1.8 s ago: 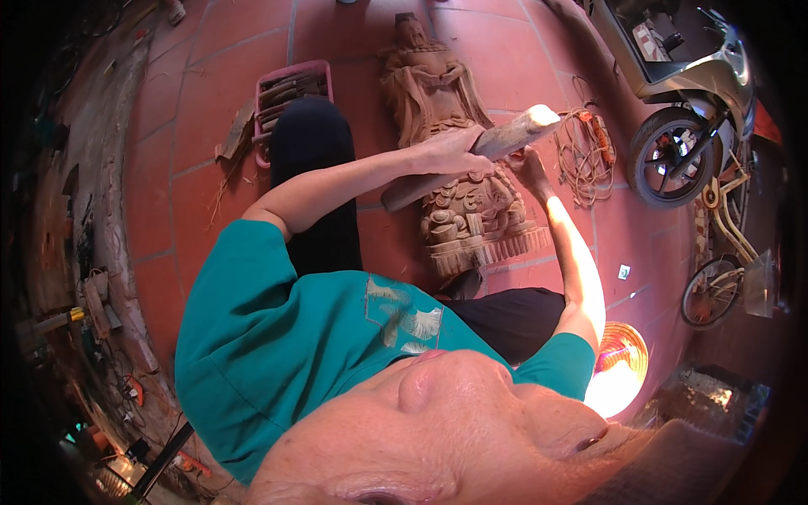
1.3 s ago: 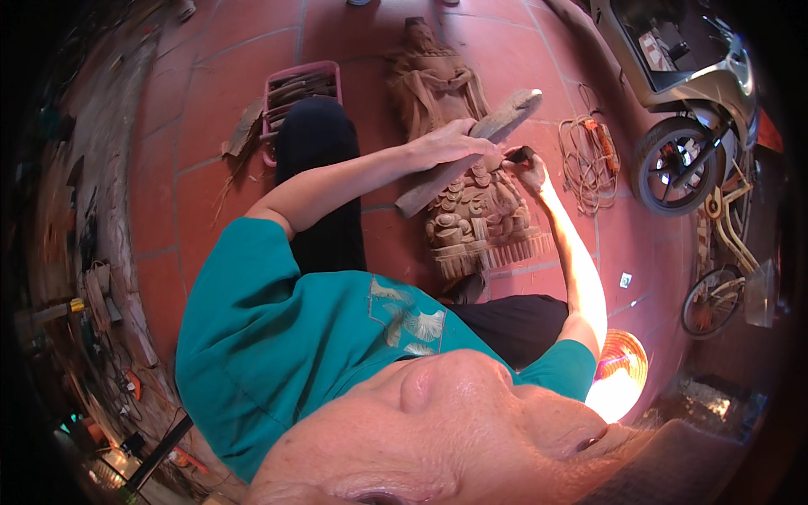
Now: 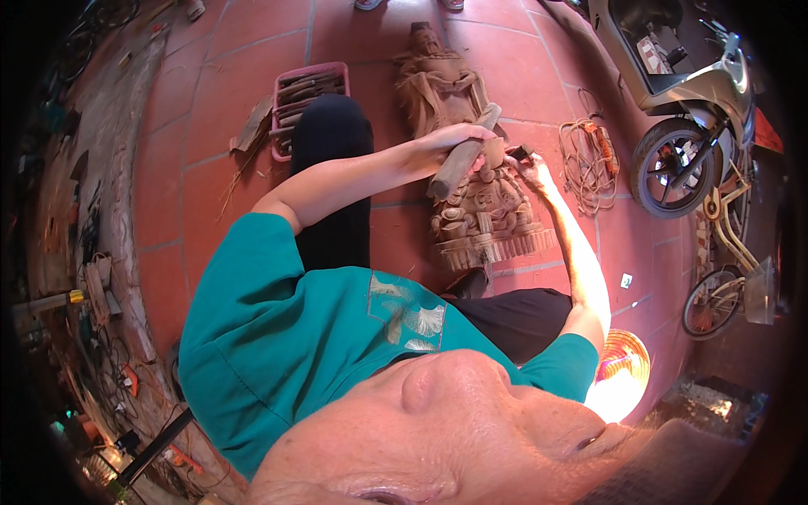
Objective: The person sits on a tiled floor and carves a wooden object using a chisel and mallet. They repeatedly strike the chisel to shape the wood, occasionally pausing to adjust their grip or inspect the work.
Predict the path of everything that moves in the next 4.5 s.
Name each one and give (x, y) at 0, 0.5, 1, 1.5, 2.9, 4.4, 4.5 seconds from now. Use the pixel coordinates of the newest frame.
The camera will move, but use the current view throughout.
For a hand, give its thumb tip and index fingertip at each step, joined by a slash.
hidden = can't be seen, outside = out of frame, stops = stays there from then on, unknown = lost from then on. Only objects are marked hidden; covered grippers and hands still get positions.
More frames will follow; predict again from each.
long wooden mallet stick: (466, 151) (482, 164) (484, 159) stops
left hand: (493, 136)/(488, 148) (510, 150)/(502, 161) (509, 148)/(501, 157) (510, 135)/(505, 147) (506, 138)/(503, 148) stops

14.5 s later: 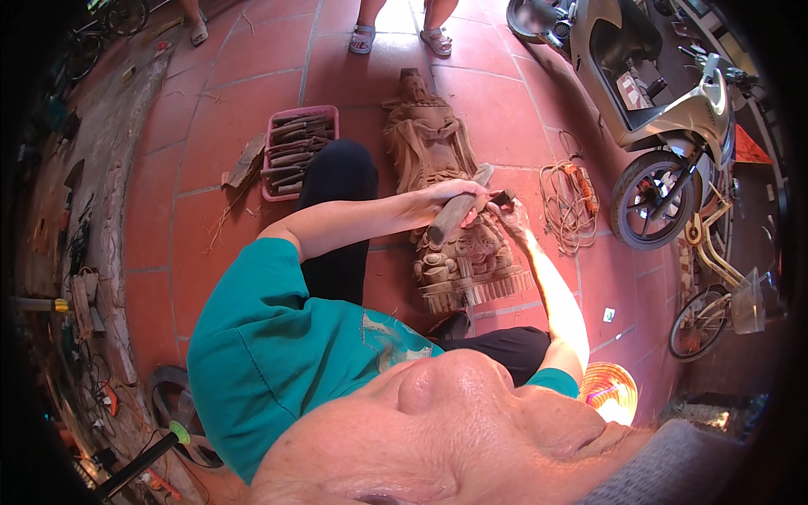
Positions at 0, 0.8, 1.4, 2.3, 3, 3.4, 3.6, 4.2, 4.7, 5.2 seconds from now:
long wooden mallet stick: (461, 203) (461, 195) (448, 184) (455, 198) (460, 188) (463, 187) (459, 183) (477, 198) (480, 199) (467, 178)
dark-handled chisel: (499, 199) (496, 201) (517, 212) (505, 204) (503, 203) (516, 211) (511, 209) hidden hidden (512, 214)
left hand: (486, 189)/(484, 200) (490, 186)/(490, 196) (482, 170)/(483, 164) (489, 203)/(501, 161) (498, 200)/(514, 159) (488, 202)/(506, 166) (492, 196)/(508, 159) (486, 209)/(505, 176) (490, 220)/(510, 187) (488, 192)/(505, 155)
right hand: (488, 204)/(490, 196) (490, 209)/(491, 204) (512, 205)/(512, 201) (492, 203)/(496, 200) (492, 202)/(496, 197) (505, 205)/(507, 204) (500, 206)/(503, 203) (489, 209)/(496, 203) (504, 213)/(506, 204) (500, 210)/(506, 206)

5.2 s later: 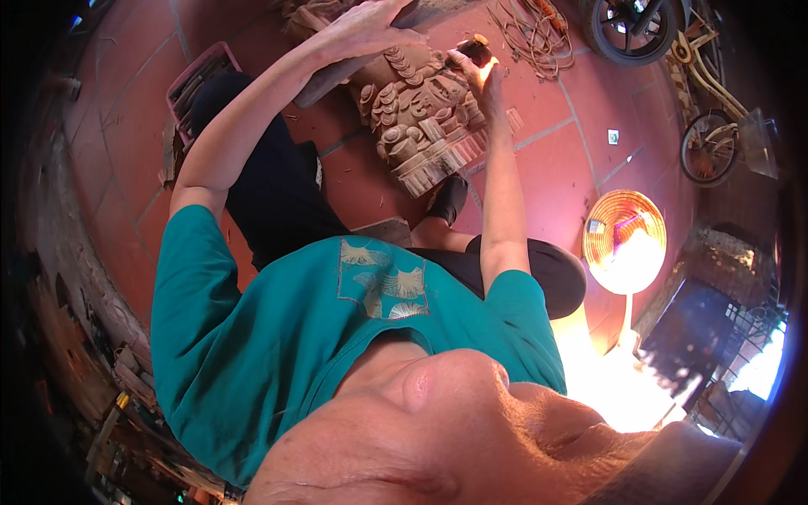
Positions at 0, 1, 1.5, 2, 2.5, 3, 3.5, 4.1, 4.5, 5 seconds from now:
long wooden mallet stick: (385, 34) (393, 50) (386, 49) (405, 46) (401, 47) (408, 44) (411, 47) (411, 48) (413, 46) (430, 53)
dark-handled chisel: (466, 53) (455, 58) (473, 54) (459, 53) (459, 50) (480, 56) (470, 56) (466, 55) (485, 64) (482, 64)
left hand: (418, 39)/outside (437, 58)/(439, 4) (421, 57)/(429, 4) (426, 56)/(439, 3) (433, 55)/(439, 1) (420, 59)/(428, 7) (435, 57)/(445, 3) (442, 61)/(446, 5) (433, 58)/(445, 4) (446, 73)/(459, 22)
right hand: (449, 53)/(455, 47) (433, 55)/(439, 48) (459, 48)/(468, 47) (436, 52)/(453, 44) (436, 49)/(452, 40) (464, 50)/(475, 49) (446, 54)/(463, 46) (444, 53)/(461, 43) (470, 56)/(487, 52) (464, 56)/(476, 56)

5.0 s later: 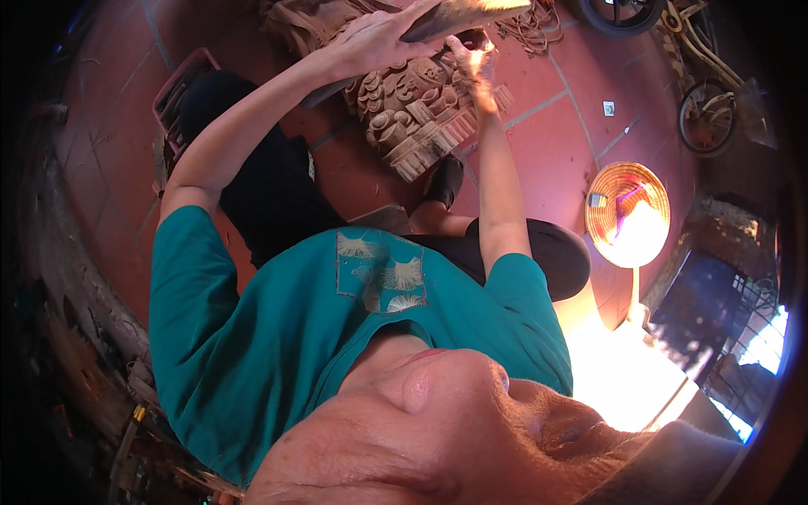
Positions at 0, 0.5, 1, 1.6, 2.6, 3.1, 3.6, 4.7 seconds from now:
long wooden mallet stick: (410, 34) (418, 41) (413, 30) (420, 41) (421, 35) (426, 34) (430, 43) (335, 45)
dark-handled chisel: (467, 42) (479, 48) (478, 43) (470, 49) (484, 52) (482, 52) (480, 55) (466, 52)
left hand: (429, 53)/(437, 0) (435, 56)/(452, 6) (432, 45)/outside (436, 58)/(449, 8) (436, 52)/outside (446, 49)/outside (441, 64)/(456, 15) (396, 1)/(388, 8)
right hand: (447, 35)/(460, 34) (466, 34)/(468, 34) (458, 36)/(477, 29) (468, 34)/(468, 32) (470, 40)/(480, 41) (473, 40)/(478, 47) (472, 39)/(472, 38) (456, 33)/(461, 42)

